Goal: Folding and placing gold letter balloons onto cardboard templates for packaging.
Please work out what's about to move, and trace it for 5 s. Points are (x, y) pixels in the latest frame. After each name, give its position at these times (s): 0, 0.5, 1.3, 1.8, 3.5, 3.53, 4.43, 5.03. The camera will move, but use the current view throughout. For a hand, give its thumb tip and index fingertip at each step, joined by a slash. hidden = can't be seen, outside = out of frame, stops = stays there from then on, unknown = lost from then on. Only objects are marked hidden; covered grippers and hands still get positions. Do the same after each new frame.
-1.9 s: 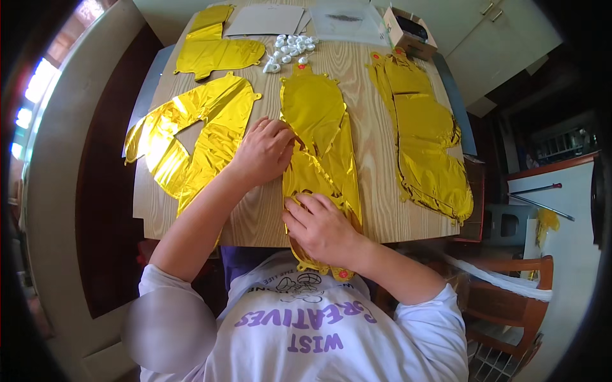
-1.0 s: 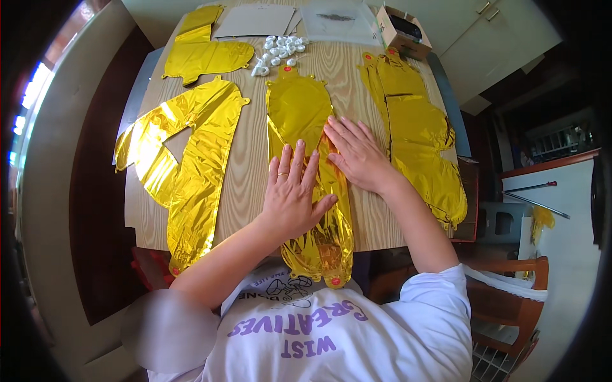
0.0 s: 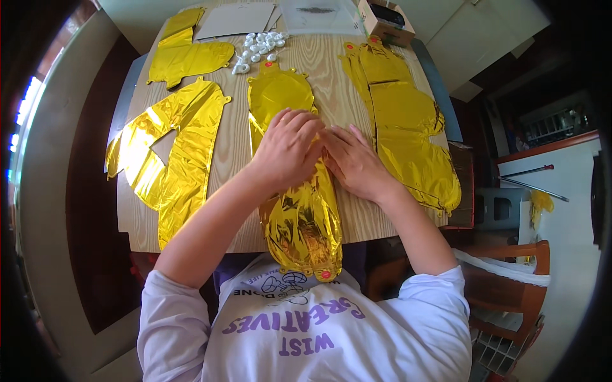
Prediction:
long folded gold foil letter balloon bundle: (295, 177) (296, 172) (297, 158) (296, 148) (290, 174) (291, 174) (298, 166) (305, 165)
thin translucent straw: hidden hidden (404, 28) (419, 42) hidden hidden hidden hidden
left hand: (319, 143)/(322, 122) (313, 135)/(319, 123) (314, 137)/(319, 123) (314, 140)/(318, 125) (269, 181)/(271, 162) (271, 182)/(274, 162) (270, 162)/(271, 137) (292, 169)/(286, 127)
right hand: (326, 161)/(321, 130) (335, 208)/(330, 181) (405, 31)/(412, 29) (434, 42)/(431, 42) (319, 182)/(315, 159) (317, 182)/(313, 159) (285, 235)/(277, 212) (244, 96)/(245, 94)

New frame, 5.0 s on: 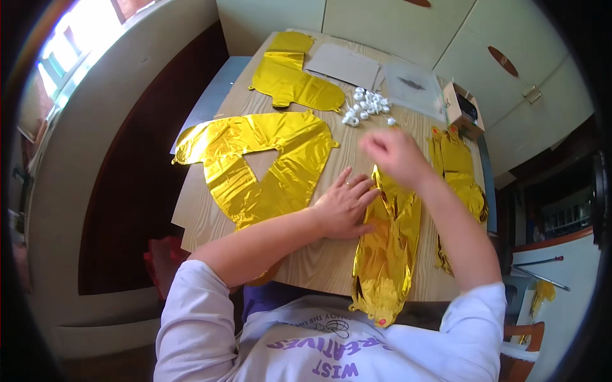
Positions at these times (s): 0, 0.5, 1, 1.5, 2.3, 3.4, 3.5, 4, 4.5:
long folded gold foil letter balloon bundle: (390, 229) (387, 208) (398, 209) (380, 222) (385, 263) (379, 281) (378, 281) (372, 290) (387, 253)
printed FALL cardboard card with grey back: (343, 65) (343, 65) (343, 65) (344, 65) (412, 210) (388, 239) (387, 238) (387, 246) (393, 237)
small white ribbon roll: hidden (365, 113) (417, 173) hidden hidden hidden hidden hidden hidden
left hand: (373, 228)/(378, 189) (301, 180)/(302, 163) (367, 243)/(378, 221) (375, 248)/(381, 225) (344, 254)/(363, 245) (327, 272)/(352, 254) (325, 280)/(353, 258) (332, 280)/(350, 265) (346, 254)/(347, 240)
right hand: (362, 152)/(360, 150) (366, 122)/(370, 123) (417, 172)/(420, 171) (352, 85)/(352, 81) (421, 236)/(416, 229) (397, 304)/(414, 267) (396, 301)/(411, 263) (393, 297)/(401, 278) (395, 277)/(409, 264)

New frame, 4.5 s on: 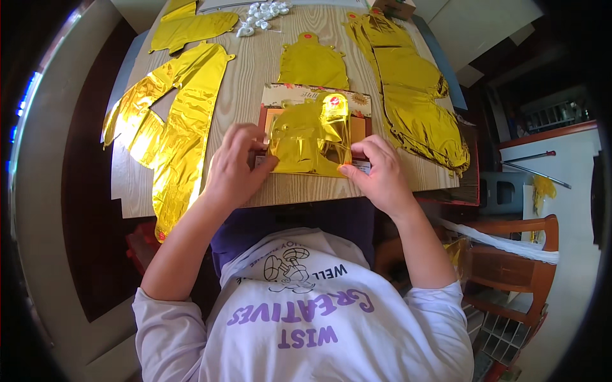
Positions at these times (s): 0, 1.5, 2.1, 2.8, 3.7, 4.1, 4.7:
long folded gold foil letter balloon bundle: (310, 138) (298, 164) (333, 127) (312, 140) (308, 144) (306, 147) (303, 148)
printed FALL cardboard card with grey back: (316, 119) (311, 162) (332, 153) (311, 152) (300, 161) (301, 162) (301, 167)
left hand: (271, 159)/(263, 142) (271, 220)/(282, 201) (293, 205)/(293, 173) (288, 212)/(311, 189) (303, 217)/(317, 185) (297, 212)/(313, 185) (300, 215)/(313, 193)
right hand: (343, 171)/(355, 150) (333, 208)/(333, 194) (366, 170)/(357, 167) (373, 217)/(379, 188) (367, 200)/(358, 182) (358, 209)/(351, 194) (362, 209)/(356, 196)

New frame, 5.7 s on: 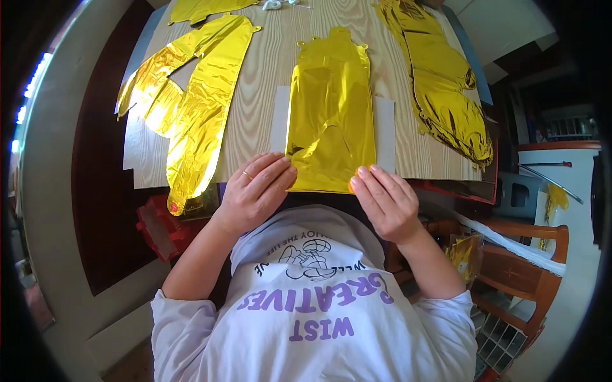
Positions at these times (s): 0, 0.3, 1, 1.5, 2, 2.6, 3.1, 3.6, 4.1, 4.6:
long folded gold foil letter balloon bundle: (331, 117) (332, 110) (342, 105) (341, 107) (352, 115) (350, 106) (341, 106) (336, 108) (333, 116) (303, 89)
printed FALL cardboard card with grey back: (333, 137) (339, 131) (345, 127) (346, 131) (346, 131) (346, 131) (346, 131) (341, 131) (335, 144) (393, 120)
left hand: (287, 182)/(294, 169) (298, 176)/(303, 164) (299, 181)/(312, 163) (307, 149)/(315, 131) (339, 101)/(351, 87) (328, 62)/(340, 35) (298, 178)/(283, 125) (326, 180)/(343, 150) (309, 188)/(329, 165) (294, 162)/(302, 130)
right hand: (362, 191)/(359, 178) (381, 174)/(380, 160) (378, 191)/(370, 164) (336, 203)/(314, 174) (338, 204)/(312, 174) (332, 205)/(313, 174) (395, 185)/(397, 163) (403, 167)/(409, 178) (393, 174)/(389, 183) (438, 156)/(432, 161)

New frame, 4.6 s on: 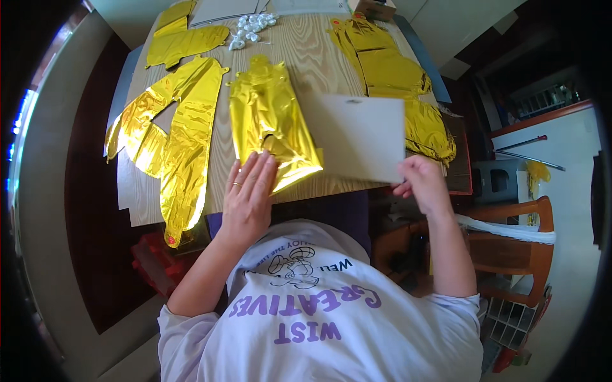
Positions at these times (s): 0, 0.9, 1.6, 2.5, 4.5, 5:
long folded gold foil letter balloon bundle: (271, 124) (306, 130) (319, 149) (295, 205) (318, 189) (323, 167)
printed FALL cardboard card with grey back: (354, 138) (315, 158) (326, 180) (308, 230) (328, 198) (332, 177)
left hand: (271, 188)/(274, 160) (291, 183)/(280, 138) (308, 206)/(301, 157) (271, 203)/(244, 154) (272, 166)/(261, 175) (313, 168)/(312, 125)
right hand: (399, 162)/(395, 167) (322, 182)/(332, 142) (373, 197)/(374, 195) (356, 240)/(342, 227) (349, 146)/(347, 143) (385, 167)/(402, 158)

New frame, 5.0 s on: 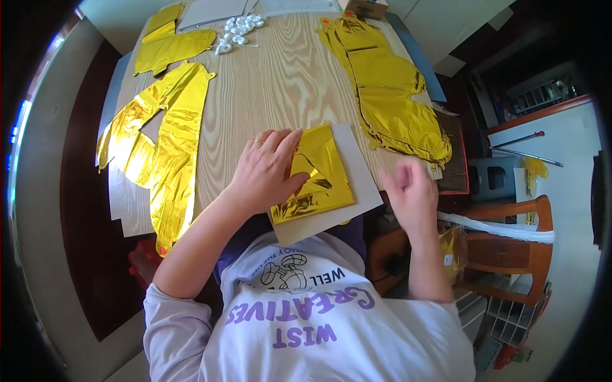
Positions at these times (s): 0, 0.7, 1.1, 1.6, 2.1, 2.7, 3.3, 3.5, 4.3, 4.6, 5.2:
long folded gold foil letter balloon bundle: (314, 174) (304, 186) (299, 183) (296, 186) (302, 181) (299, 183) (304, 173) (308, 167) (308, 164) (306, 169) (305, 169)
printed FALL cardboard card with grey back: (323, 183) (323, 186) (309, 187) (308, 189) (309, 187) (307, 188) (315, 181) (311, 176) stops
left hand: (303, 174)/(301, 130) (310, 145)/(298, 140) (308, 144)/(294, 144) (305, 142)/(289, 145) (290, 148)/(281, 147) (284, 142)/(270, 150) (284, 135)/(262, 122) (314, 171)/(299, 127) (321, 185)/(304, 135) (318, 187)/(307, 137) (301, 183)/(280, 135)
right hand: (377, 172)/(396, 163) (367, 201)/(358, 206) (353, 202)/(348, 210) (347, 203)/(344, 201) (354, 197)/(346, 199) (351, 200)/(348, 194) (349, 196)/(345, 192) (344, 198)/(342, 192) (376, 176)/(379, 165) (298, 167)/(314, 125) (336, 159)/(346, 130)

